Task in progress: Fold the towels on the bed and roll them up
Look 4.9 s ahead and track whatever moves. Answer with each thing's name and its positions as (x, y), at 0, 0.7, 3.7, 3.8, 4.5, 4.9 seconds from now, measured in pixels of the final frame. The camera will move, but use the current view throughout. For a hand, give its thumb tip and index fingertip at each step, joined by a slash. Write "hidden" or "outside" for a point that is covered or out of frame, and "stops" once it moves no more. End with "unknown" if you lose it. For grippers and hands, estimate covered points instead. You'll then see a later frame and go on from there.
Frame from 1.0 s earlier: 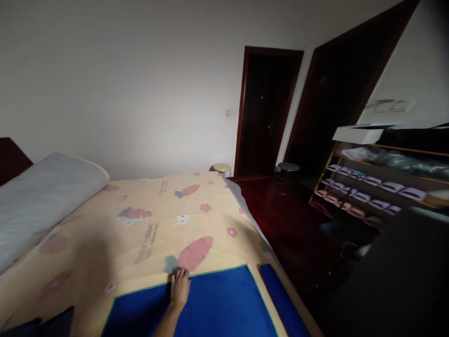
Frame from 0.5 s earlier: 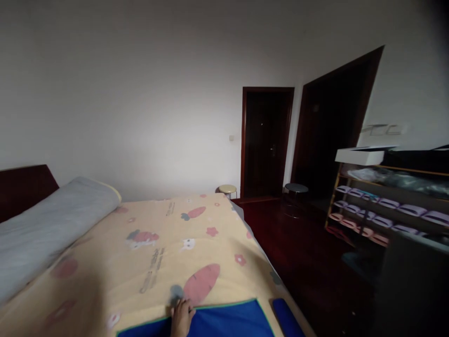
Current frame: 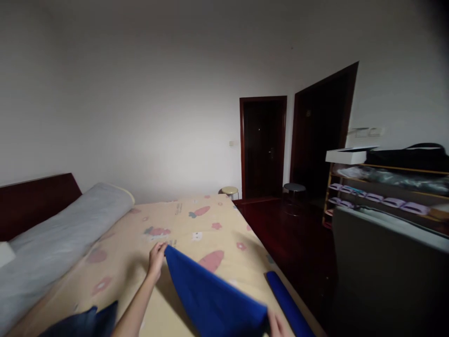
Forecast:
blue towel with green trim: (214, 301) (183, 284) outside outside outside outside
left hand: (168, 241)/(168, 247) (95, 253)/(102, 246) outside outside outside/(177, 317) outside

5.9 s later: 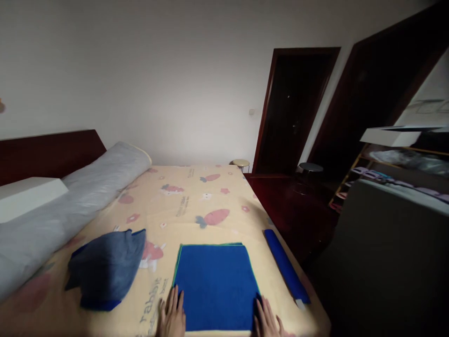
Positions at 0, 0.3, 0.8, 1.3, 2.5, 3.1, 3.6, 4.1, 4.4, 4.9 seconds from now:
left hand: (179, 309)/(184, 291) (205, 323)/(209, 301) (207, 335)/(208, 304) outside/(176, 311) (196, 316)/(204, 300) (172, 331)/(180, 317) (167, 320)/(171, 319) (171, 303)/(169, 308) (166, 305)/(168, 302) (203, 314)/(205, 309)
right hand: (254, 318)/(254, 300) (224, 328)/(219, 307) (236, 331)/(230, 305) (262, 336)/(255, 314) unknown

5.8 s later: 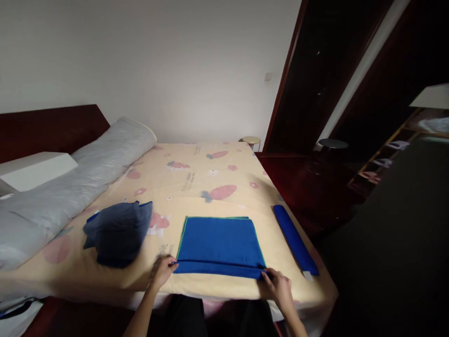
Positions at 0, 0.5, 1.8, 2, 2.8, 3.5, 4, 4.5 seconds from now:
left hand: (176, 265)/(177, 267) (180, 268)/(183, 266) (180, 266)/(180, 266) (202, 272)/(206, 265) (184, 281)/(185, 263) (173, 269)/(178, 269) (175, 257)/(176, 255) (212, 261)/(212, 257)
right hand: (262, 270)/(262, 272) (262, 273)/(268, 270) (263, 285)/(261, 271) (261, 284)/(260, 270) (262, 287)/(257, 274) (267, 272)/(263, 262) (265, 263)/(265, 258) (257, 268)/(257, 262)

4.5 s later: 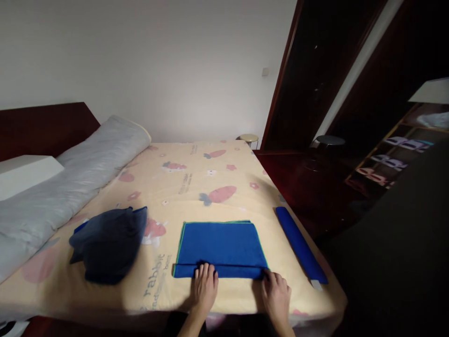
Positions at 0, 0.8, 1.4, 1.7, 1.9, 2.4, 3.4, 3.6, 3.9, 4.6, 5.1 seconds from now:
left hand: (212, 273)/(213, 267) (197, 268)/(200, 269) (189, 265)/(190, 259) (211, 272)/(215, 263) (183, 268)/(183, 257) (186, 269)/(187, 254) (202, 285)/(214, 270) (181, 284)/(194, 270) (177, 280)/(189, 268) (183, 258)/(188, 248) (185, 255)/(186, 241)
right hand: (262, 279)/(261, 271) (244, 270)/(244, 268) (254, 267)/(251, 261) (230, 275)/(226, 266) (259, 270)/(257, 260) (251, 272)/(250, 258) (232, 289)/(224, 272) (262, 290)/(247, 270) (267, 285)/(255, 272) (256, 260)/(249, 250) (251, 258)/(252, 246)

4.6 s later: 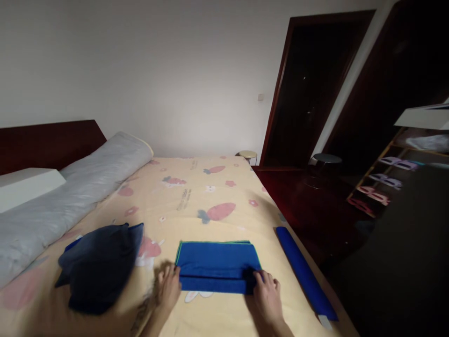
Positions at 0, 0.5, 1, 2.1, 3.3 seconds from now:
blue towel with green trim: (217, 267) (217, 266) (217, 267) (217, 265) (219, 285)
left hand: (178, 282)/(183, 271) (179, 279)/(181, 263) (177, 271)/(177, 255) (173, 264)/(175, 247) (166, 308)/(178, 302)
right hand: (257, 287)/(249, 275) (251, 284)/(251, 270) (255, 272)/(254, 261) (264, 275)/(262, 259) (267, 303)/(262, 300)

